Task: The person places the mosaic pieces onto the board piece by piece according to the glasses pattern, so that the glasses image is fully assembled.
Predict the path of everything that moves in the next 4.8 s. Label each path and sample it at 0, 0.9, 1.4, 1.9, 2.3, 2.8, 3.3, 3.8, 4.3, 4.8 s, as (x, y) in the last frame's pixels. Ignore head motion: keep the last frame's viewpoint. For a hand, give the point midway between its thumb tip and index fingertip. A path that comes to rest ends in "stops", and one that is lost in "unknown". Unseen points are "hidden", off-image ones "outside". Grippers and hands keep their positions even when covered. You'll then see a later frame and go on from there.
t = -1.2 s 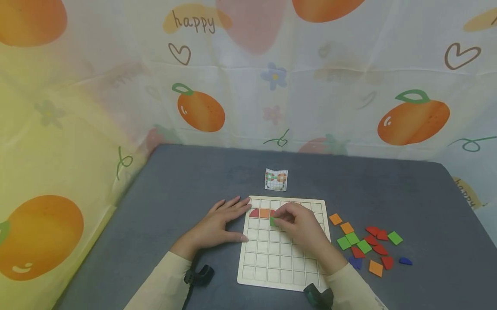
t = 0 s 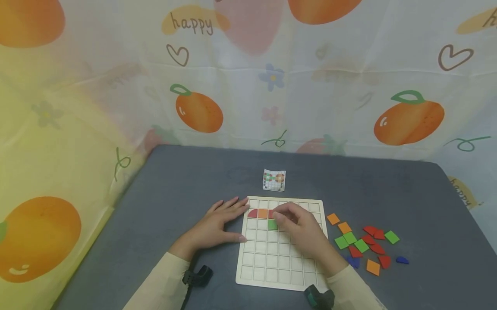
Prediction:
green square mosaic tile: (349, 238) (349, 238) (349, 238) (349, 238) (349, 238) (348, 235) (348, 232) (350, 233) (352, 232) (354, 227)
right hand: (268, 213) (307, 198) (333, 202) (356, 203) (344, 216) (337, 226) (339, 231) (338, 232) (340, 231) (338, 226)

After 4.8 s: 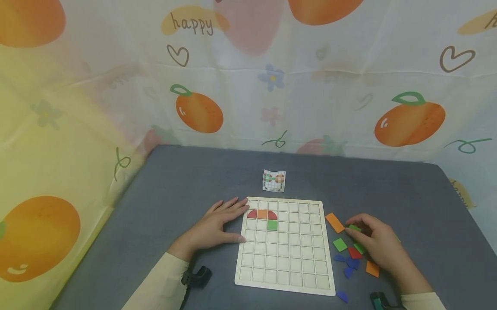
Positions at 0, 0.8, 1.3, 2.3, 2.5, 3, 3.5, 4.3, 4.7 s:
green square mosaic tile: (354, 228) (319, 230) (303, 234) (260, 226) (254, 224) stops
right hand: (338, 227) (315, 229) (297, 233) (255, 223) (249, 221) (248, 220) (244, 222) (262, 208) (278, 209)

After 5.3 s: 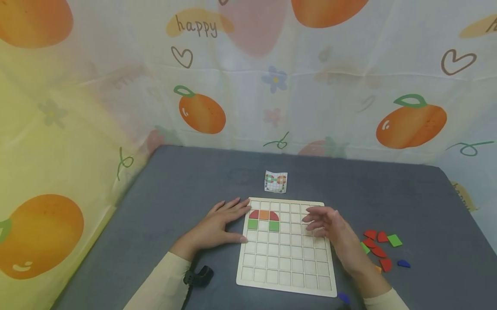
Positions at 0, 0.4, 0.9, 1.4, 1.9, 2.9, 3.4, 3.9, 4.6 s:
orange square mosaic tile: (340, 227) (340, 227) (340, 227) (340, 227) (340, 227) (341, 226) (341, 223) (329, 221) (280, 222)
right hand: (313, 210) (344, 206) (366, 204) (353, 210) (336, 222) (336, 227) (338, 223) (326, 219) (273, 222)

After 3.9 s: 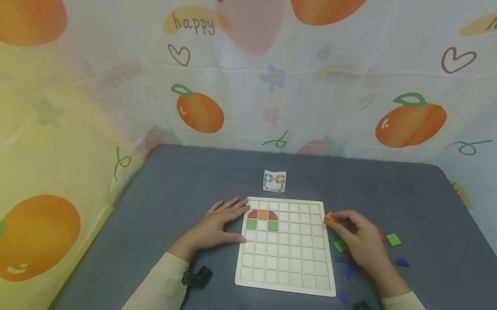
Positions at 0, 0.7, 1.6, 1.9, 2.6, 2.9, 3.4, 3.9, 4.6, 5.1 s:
orange square mosaic tile: (328, 220) (279, 222) (261, 236) stops
right hand: (325, 219) (272, 222) (258, 234) (257, 236) (257, 228) (263, 223) (282, 210) (307, 198) (340, 204) (358, 212)

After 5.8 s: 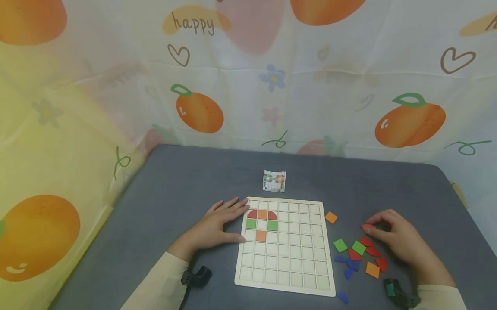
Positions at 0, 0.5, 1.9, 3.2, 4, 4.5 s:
red quarter-circle mosaic tile: (367, 226) (365, 217) (306, 224) (249, 233) stops
right hand: (358, 226) (355, 217) (298, 225) (246, 231) stops

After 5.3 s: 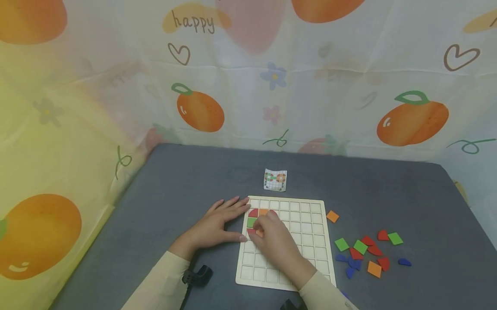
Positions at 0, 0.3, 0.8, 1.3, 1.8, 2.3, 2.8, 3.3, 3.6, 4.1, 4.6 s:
right hand: (247, 231) (246, 227) (260, 206) (291, 203) (334, 201) (376, 202) (384, 210) (371, 228) (368, 229) (373, 230) (373, 225)

